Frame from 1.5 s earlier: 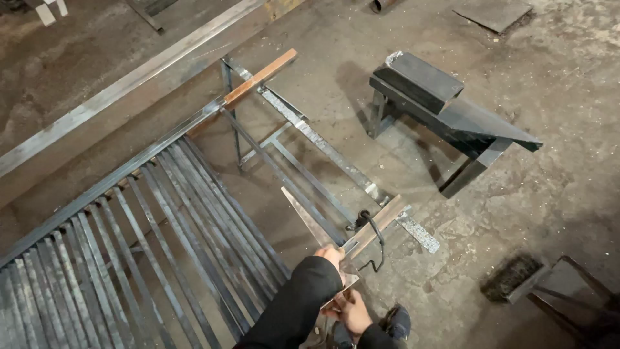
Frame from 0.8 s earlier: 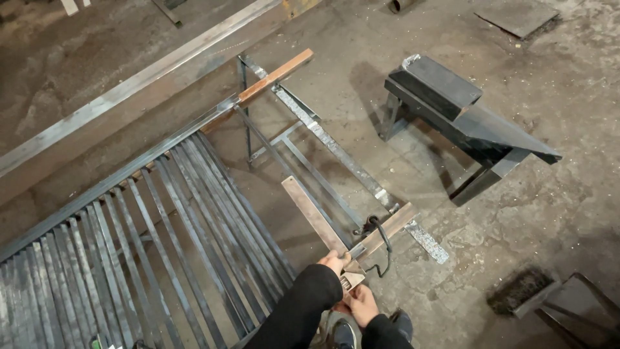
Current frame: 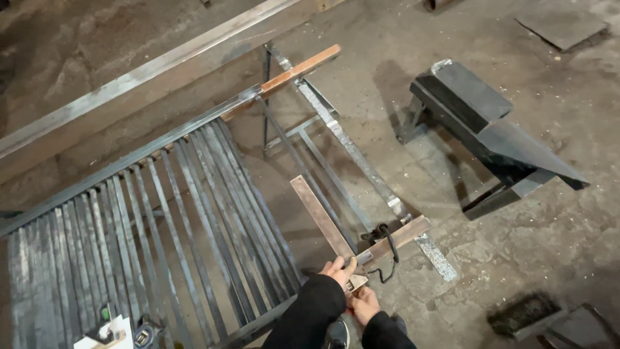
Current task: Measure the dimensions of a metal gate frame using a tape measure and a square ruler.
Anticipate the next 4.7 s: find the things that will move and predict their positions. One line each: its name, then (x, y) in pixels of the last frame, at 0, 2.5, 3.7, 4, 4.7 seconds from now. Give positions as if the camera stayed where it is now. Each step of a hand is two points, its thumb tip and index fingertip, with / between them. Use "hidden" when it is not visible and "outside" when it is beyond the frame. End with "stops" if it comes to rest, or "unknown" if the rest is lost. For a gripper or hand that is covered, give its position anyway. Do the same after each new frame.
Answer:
metal try square: (326, 226) (316, 225) (311, 223) stops
left hand: (347, 293)/(355, 259) (338, 278)/(332, 261) (332, 272)/(326, 259) stops

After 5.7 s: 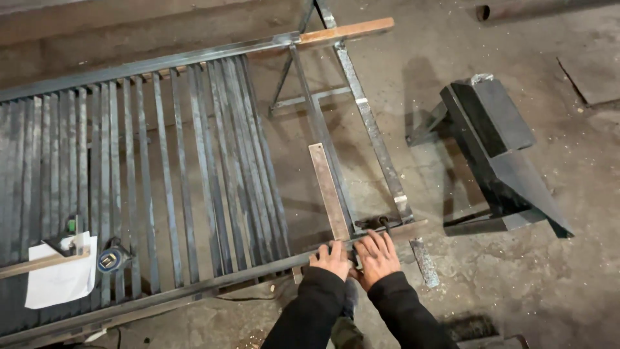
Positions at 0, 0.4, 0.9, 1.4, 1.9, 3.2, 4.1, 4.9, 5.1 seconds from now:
right hand: (351, 271)/(356, 242) (354, 333)/(366, 306) unknown

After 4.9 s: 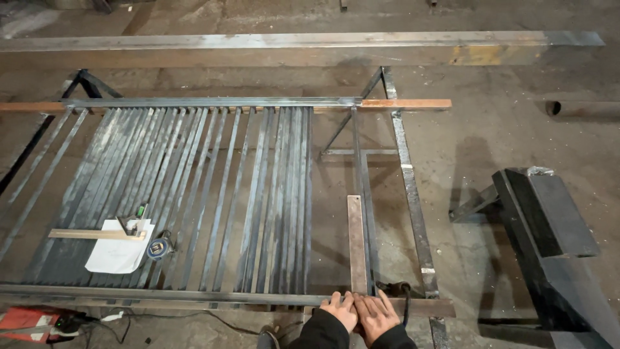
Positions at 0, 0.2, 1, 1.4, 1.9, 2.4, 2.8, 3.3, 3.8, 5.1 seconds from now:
left hand: (351, 311)/(350, 298) (353, 310)/(350, 298) (353, 309)/(352, 297) (353, 310)/(352, 300) (351, 312)/(351, 302) (350, 314)/(351, 303) (342, 319)/(348, 299) (342, 317)/(346, 294) (339, 320)/(346, 297) (335, 327)/(346, 300)
right hand: (356, 319)/(356, 292) (354, 321)/(356, 293) (357, 320)/(355, 291) (358, 313)/(355, 291) (358, 320)/(355, 291) (360, 324)/(357, 294) (360, 324)/(357, 293) (360, 327)/(358, 295) (368, 331)/(380, 296) (378, 310)/(384, 299)

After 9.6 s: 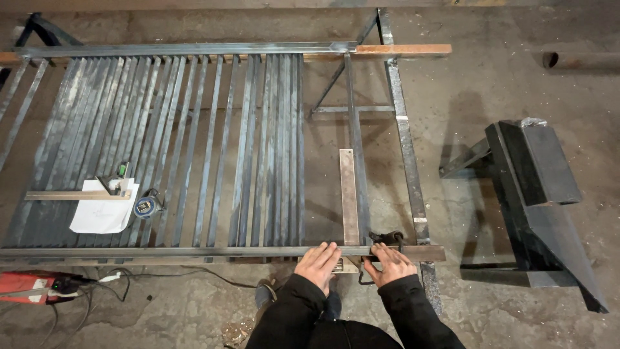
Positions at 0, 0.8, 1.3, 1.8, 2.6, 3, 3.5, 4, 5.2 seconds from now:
right hand: (367, 260)/(375, 247) (367, 260)/(375, 247) (366, 260)/(375, 246) (367, 259)/(376, 246) (367, 259)/(375, 246) (367, 259)/(375, 247) (350, 273)/(348, 277) (344, 268)/(343, 269) (347, 269)/(346, 266)

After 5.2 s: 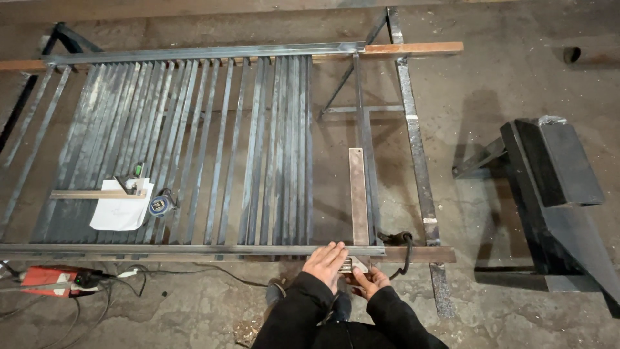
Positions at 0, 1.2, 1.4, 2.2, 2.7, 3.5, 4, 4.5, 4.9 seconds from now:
right hand: (356, 270)/(355, 267) (376, 260)/(379, 243) (375, 258)/(377, 250) (374, 259)/(378, 252) (373, 258)/(376, 252) (360, 236)/(376, 219) (360, 237)/(376, 217) (373, 232)/(376, 218) (372, 235)/(376, 223)

